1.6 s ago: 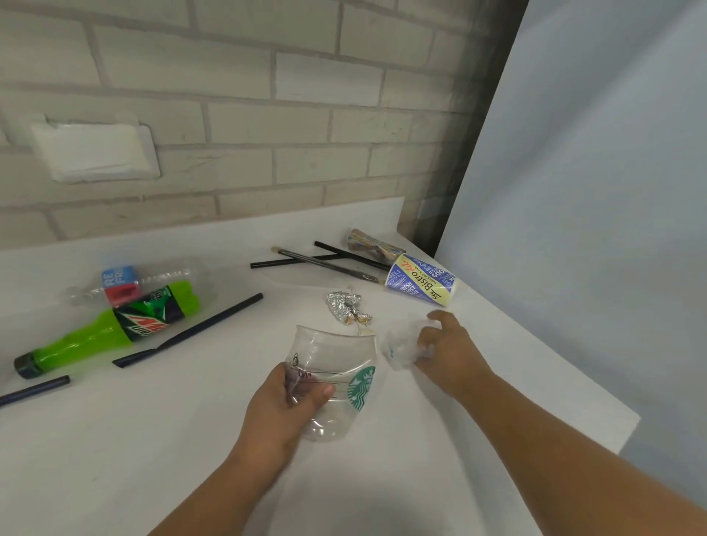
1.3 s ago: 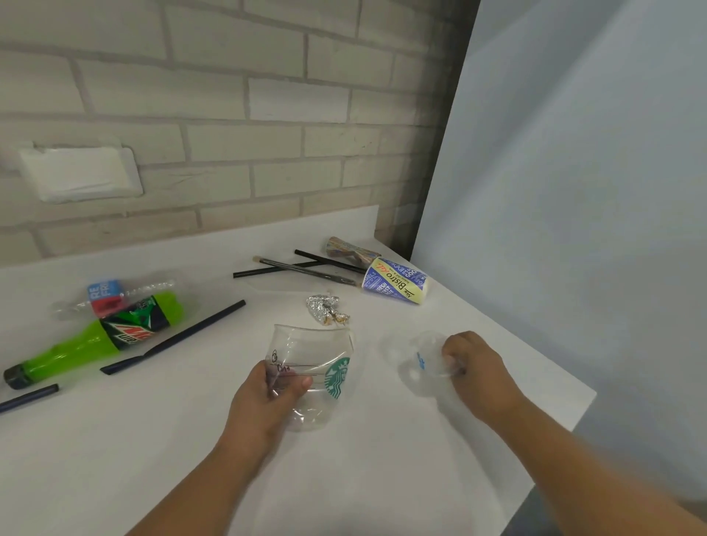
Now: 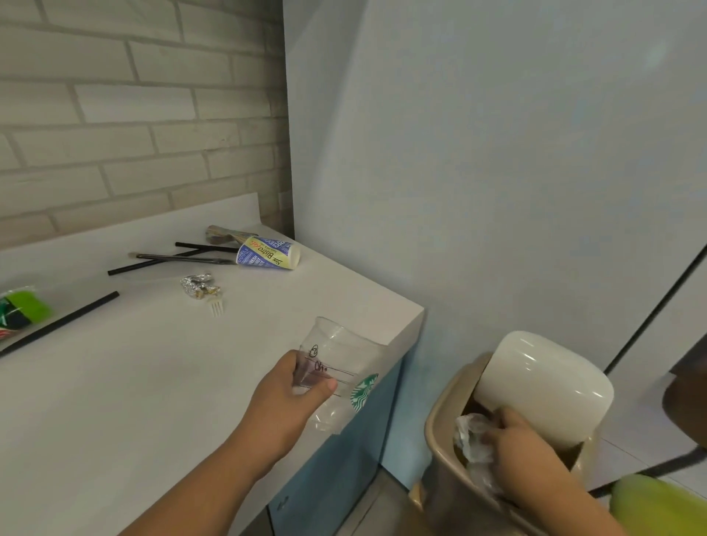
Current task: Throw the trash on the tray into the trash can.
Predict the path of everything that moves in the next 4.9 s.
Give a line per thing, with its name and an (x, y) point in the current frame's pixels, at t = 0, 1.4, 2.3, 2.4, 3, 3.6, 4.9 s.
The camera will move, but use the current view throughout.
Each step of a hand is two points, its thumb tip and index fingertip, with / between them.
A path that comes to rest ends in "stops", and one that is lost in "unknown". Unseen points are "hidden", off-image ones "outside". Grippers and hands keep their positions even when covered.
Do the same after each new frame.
clear Starbucks cup: (337, 374) (512, 442) hidden hidden hidden hidden hidden
white trash can swing lid: (544, 387) (535, 382) (519, 407) stops
small water bottle with pink and blue label: hidden hidden (82, 364) (82, 364) (82, 364) (82, 364) outside
left hand: (333, 381)/(325, 367) (463, 426)/(466, 397) (350, 408)/(355, 397) (327, 412)/(331, 403) (37, 533)/(48, 514) outside outside
right hand: (490, 454)/(477, 440) (507, 452)/(486, 385) (439, 447)/(429, 429) (415, 439)/(400, 414) (236, 499)/(219, 488) outside outside

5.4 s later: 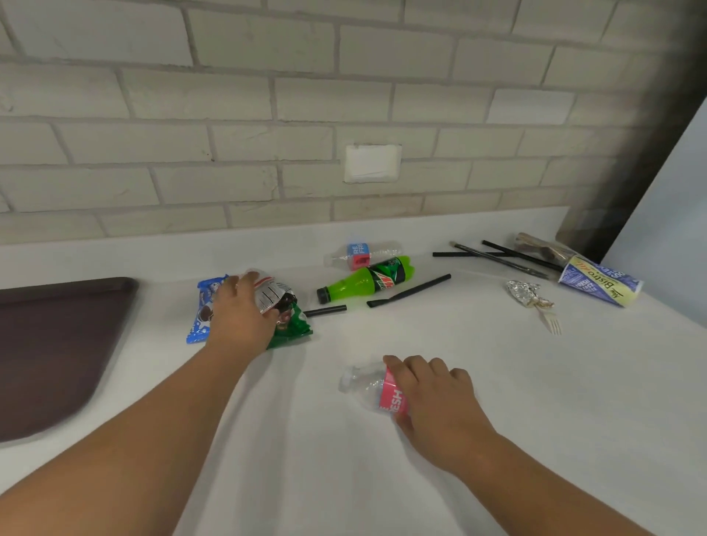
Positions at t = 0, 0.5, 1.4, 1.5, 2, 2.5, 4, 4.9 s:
small water bottle with pink and blue label: (382, 389) (384, 388) (673, 407) outside outside outside hidden outside
red and white snack wrapper: (272, 294) (274, 296) (465, 394) (535, 416) outside outside outside outside
left hand: (275, 308)/(251, 272) (257, 300)/(259, 281) (424, 397)/(490, 388) (486, 412)/(579, 414) outside outside outside outside
right hand: (401, 427)/(396, 368) (398, 429)/(396, 368) (672, 448)/outside outside outside outside outside outside

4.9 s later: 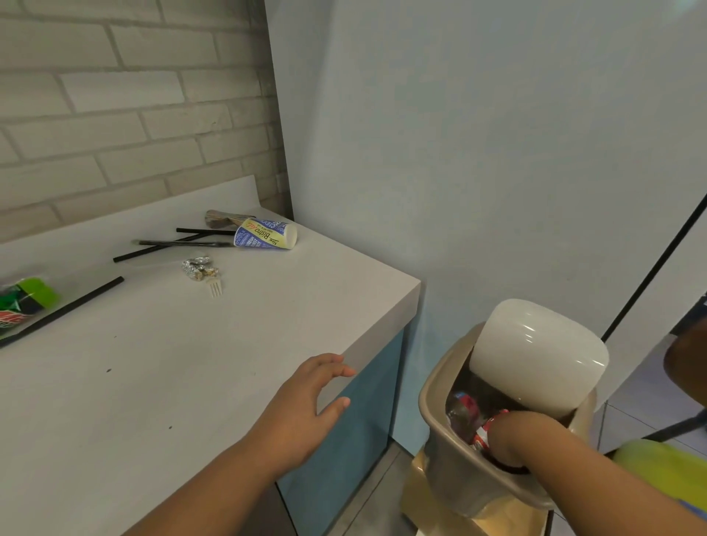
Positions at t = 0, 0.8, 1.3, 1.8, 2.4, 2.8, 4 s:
white trash can swing lid: (539, 357) (466, 368) hidden hidden hidden hidden hidden
blue cookie wrapper: outside outside outside outside outside outside (32, 409)
left hand: (348, 397)/(359, 373) (117, 422)/(131, 401) outside outside outside outside outside
right hand: (499, 450)/(497, 440) (276, 385)/(291, 384) (11, 454)/(21, 461) outside/(3, 470) outside outside (87, 391)/(81, 368)

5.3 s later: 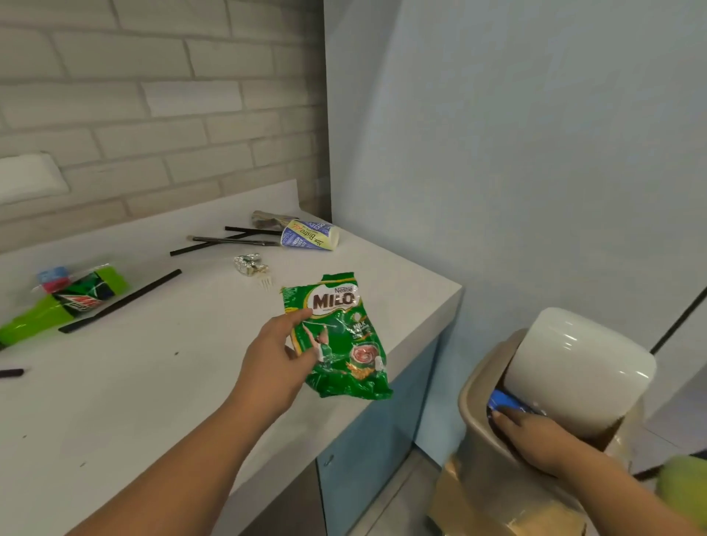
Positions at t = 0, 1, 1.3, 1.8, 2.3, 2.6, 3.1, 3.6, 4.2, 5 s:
white trash can swing lid: (580, 372) (594, 337) (590, 361) (583, 378) (583, 366) (593, 357) hidden hidden hidden hidden
blue cookie wrapper: (508, 403) (519, 415) (519, 415) (519, 415) (519, 415) (519, 415) (519, 415) hidden hidden hidden
green Milo bag: (338, 337) (554, 395) (535, 435) (514, 448) (511, 433) (529, 448) hidden hidden hidden hidden
black straw: (10, 374) (10, 374) (10, 374) (10, 374) (10, 374) (10, 374) (10, 374) (10, 374) outside outside
left hand: (316, 347)/(310, 306) (509, 409)/(501, 360) (474, 405)/(467, 365) (426, 403)/(425, 370) (379, 413)/(391, 397) (341, 411)/(354, 397) (147, 444)/(164, 428) outside outside outside
right hand: (496, 411)/(496, 408) (586, 372)/(573, 363) (548, 413)/(526, 403) (524, 453)/(520, 460) (525, 441)/(529, 446) (499, 406)/(505, 413) (283, 396)/(281, 404) (103, 430)/(106, 441) (103, 356)/(99, 345) (110, 327)/(74, 311)

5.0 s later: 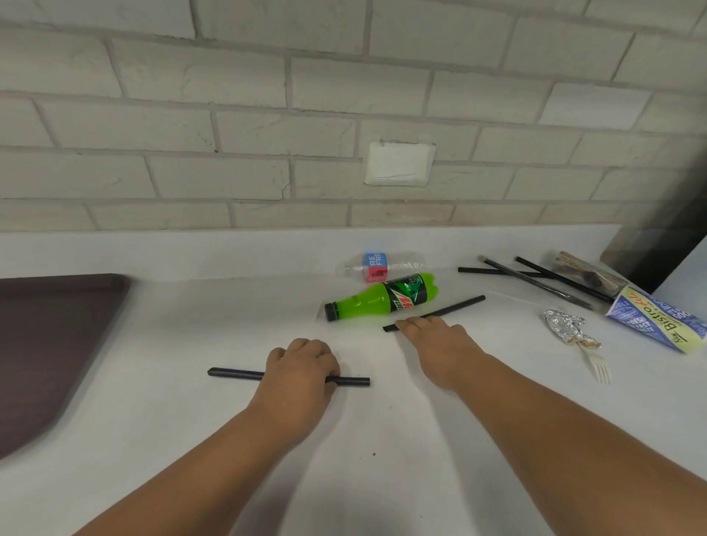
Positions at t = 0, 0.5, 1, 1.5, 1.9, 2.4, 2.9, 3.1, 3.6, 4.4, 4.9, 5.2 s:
black straw: (289, 377) (259, 349) (300, 305) (286, 311) (264, 332) (242, 300) (258, 318) (348, 347) (450, 424) outside outside outside
black straw: (434, 314) (443, 320) (443, 322) (445, 336) (451, 355) (454, 386) (456, 381) (491, 428) outside hidden hidden hidden
white bendy straw: hidden hidden hidden hidden hidden (304, 309) (344, 361) (415, 442) outside hidden outside hidden
left hand: (332, 383)/(339, 376) (307, 321)/(300, 312) (308, 311)/(299, 310) (273, 319)/(273, 323) (262, 332)/(262, 332) (241, 302)/(239, 304) (290, 297)/(303, 293) (388, 370)/(412, 377) (589, 519)/outside unknown
right hand: (433, 349)/(399, 312) (435, 351)/(406, 321) (435, 355)/(405, 320) (434, 357)/(412, 348) (456, 435)/(436, 412) (426, 406)/(418, 394) (452, 387)/(437, 375) (464, 408)/(447, 385) outside unknown

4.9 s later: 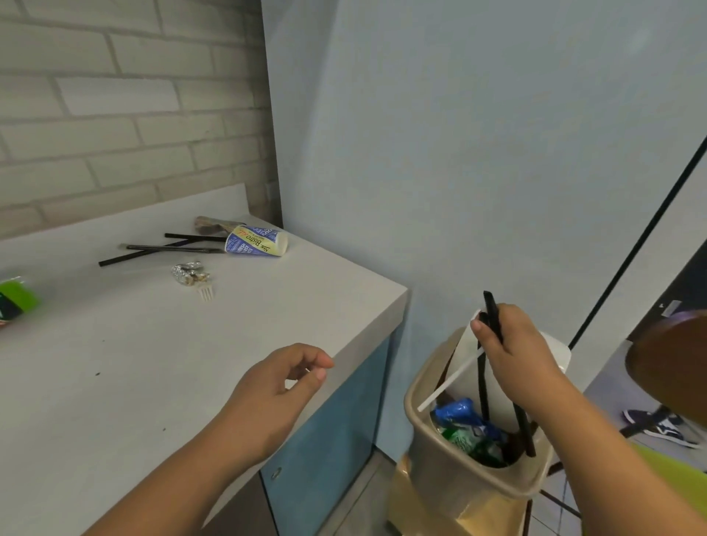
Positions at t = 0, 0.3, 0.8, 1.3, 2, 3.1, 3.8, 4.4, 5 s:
white trash can swing lid: (510, 370) (505, 371) (523, 361) (515, 360) (513, 360) (509, 364) hidden hidden hidden
black straw: (483, 376) (500, 371) hidden hidden hidden hidden hidden hidden hidden
black straw: (508, 374) (508, 360) (502, 353) (465, 397) hidden hidden hidden hidden hidden
white bendy straw: (451, 380) (468, 381) (477, 397) (453, 396) hidden hidden hidden hidden hidden
green Mountain Dew bottle: (13, 301) (13, 301) (13, 301) (13, 301) (13, 301) (13, 301) (13, 301) outside (65, 314)
left hand: (322, 366)/(336, 362) (324, 372)/(337, 370) (331, 378)/(343, 375) (291, 392)/(298, 374) (275, 415)/(277, 375) (250, 401)/(257, 376) outside outside outside
right hand: (474, 318)/(480, 325) (492, 308)/(484, 304) (481, 336)/(479, 314) (449, 404)/(446, 391) (447, 437)/(444, 419) (346, 385)/(336, 386) (90, 410)/(70, 422) (30, 391)/(22, 400) outside

